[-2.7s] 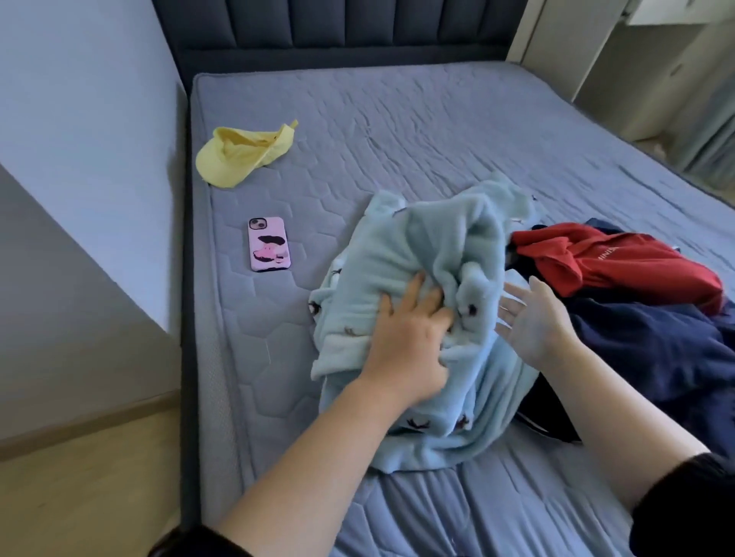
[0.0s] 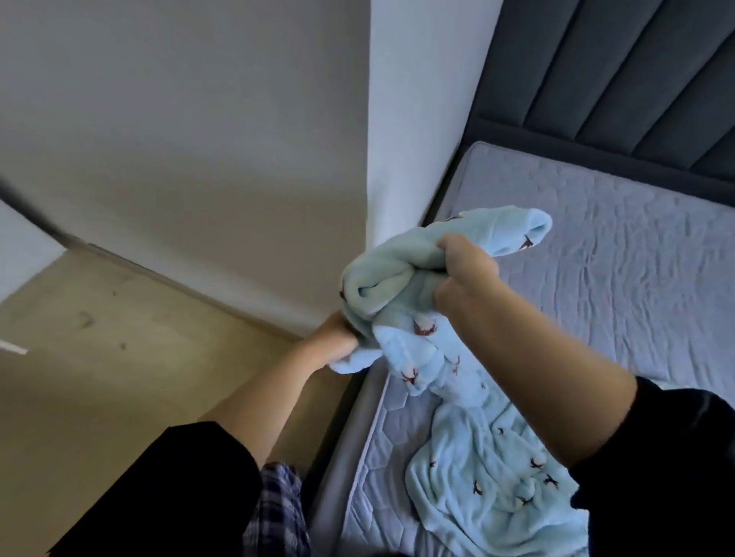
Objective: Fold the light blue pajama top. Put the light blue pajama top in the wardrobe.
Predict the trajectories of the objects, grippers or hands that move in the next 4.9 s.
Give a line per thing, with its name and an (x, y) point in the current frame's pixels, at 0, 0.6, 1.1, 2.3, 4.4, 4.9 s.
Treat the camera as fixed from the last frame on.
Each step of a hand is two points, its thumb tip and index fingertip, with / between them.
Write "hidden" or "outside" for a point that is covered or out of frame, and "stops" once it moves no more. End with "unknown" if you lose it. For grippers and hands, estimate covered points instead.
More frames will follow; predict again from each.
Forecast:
light blue pajama top: (408, 293) (26, 184) outside outside hidden hidden
left hand: (359, 338)/(367, 330) outside/(6, 196) outside outside unknown
right hand: (434, 246)/(442, 253) outside outside unknown

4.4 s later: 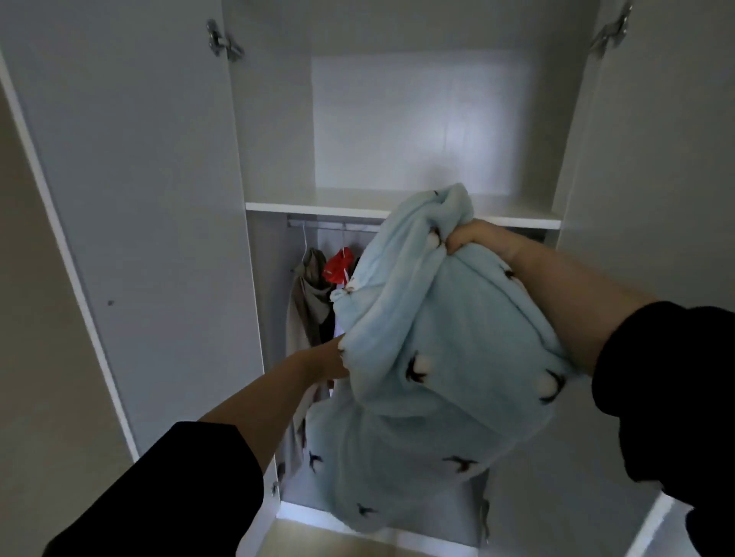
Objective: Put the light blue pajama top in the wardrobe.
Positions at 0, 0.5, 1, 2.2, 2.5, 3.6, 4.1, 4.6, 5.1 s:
light blue pajama top: (431, 356) (367, 187) (367, 166) (351, 170) (353, 169) (352, 165) (350, 169) (337, 166) hidden
left hand: (346, 359)/(347, 335) (335, 176)/(332, 182) (344, 182)/(351, 167) (328, 191)/(340, 169) (333, 187)/(337, 168) (331, 162)/(331, 156) (338, 185)/(332, 174) (420, 179)/(427, 159) outside
right hand: (441, 250)/(427, 248) (426, 141)/(426, 145) (437, 180)/(437, 177) (371, 195)/(367, 175) (369, 191)/(369, 175) (399, 158)/(397, 154) (390, 188)/(393, 175) (443, 173)/(455, 155) outside

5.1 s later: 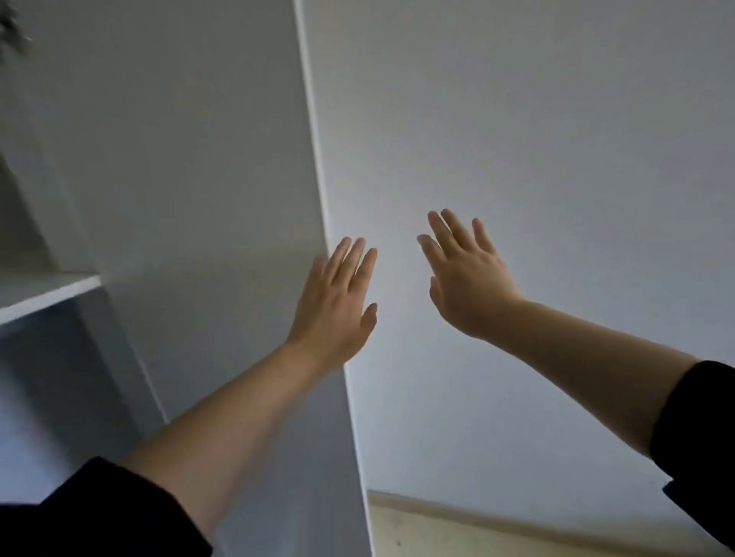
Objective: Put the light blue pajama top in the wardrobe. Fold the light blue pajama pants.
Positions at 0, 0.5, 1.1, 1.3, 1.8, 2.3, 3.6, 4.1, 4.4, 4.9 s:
left hand: (372, 302)/(365, 250) outside outside outside outside outside outside outside outside outside
right hand: (432, 275)/(423, 230) outside outside outside outside outside outside outside outside outside

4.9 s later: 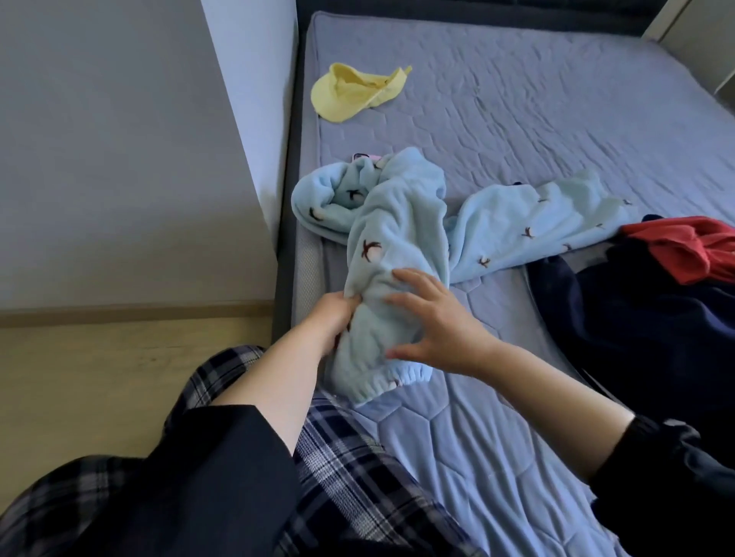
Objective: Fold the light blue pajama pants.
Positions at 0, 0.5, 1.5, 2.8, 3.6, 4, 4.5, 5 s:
light blue pajama pants: (396, 253) (400, 243) outside hidden outside outside outside outside
left hand: (360, 298)/(365, 303) (380, 295)/(380, 297) unknown
right hand: (383, 349)/(383, 288) (406, 308)/(412, 295) unknown

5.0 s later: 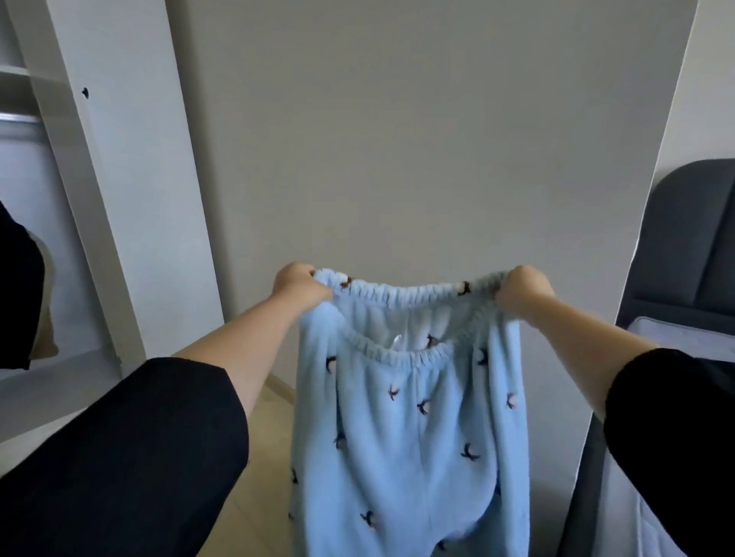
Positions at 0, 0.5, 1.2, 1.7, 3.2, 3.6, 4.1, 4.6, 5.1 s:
light blue pajama pants: (411, 419) (414, 353) (427, 363) (427, 373) (469, 240) (494, 230) (543, 276) (521, 289) (518, 314)
left hand: (327, 298)/(321, 294) (380, 222)/(373, 223) (409, 212)/(403, 223) (397, 256)/(433, 240) (455, 112)/(430, 122) (477, 75)/(458, 76) (511, 234)/(509, 231) (503, 179)/(511, 194) (492, 188)/(485, 199)
right hand: (509, 294)/(512, 300) (477, 205)/(476, 219) (434, 205)/(444, 233) (426, 277)/(411, 250) (511, 66)/(524, 101) (567, 94)/(576, 88) (551, 113)/(554, 140) (625, 140)/(573, 187) (588, 183)/(588, 202)

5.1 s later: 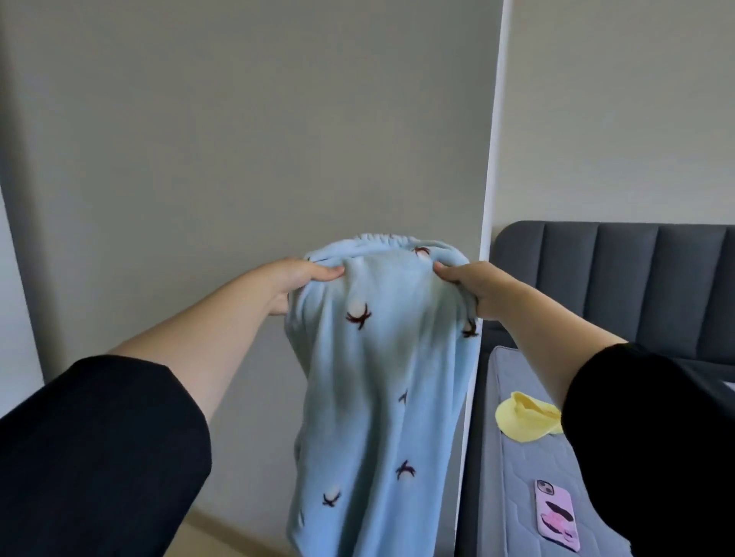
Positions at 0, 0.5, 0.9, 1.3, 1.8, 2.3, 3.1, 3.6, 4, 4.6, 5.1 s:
light blue pajama pants: (381, 390) (512, 235) (722, 136) (667, 263) (658, 161) (665, 414) outside outside outside outside outside
left hand: (345, 271)/(343, 276) (490, 9)/(449, 19) outside (597, 162)/(585, 160) (628, 32)/(623, 40) (618, 374)/(615, 373) outside outside/(535, 556) outside outside outside/(537, 523)
right hand: (427, 265)/(431, 279) outside outside outside outside outside outside outside outside outside outside

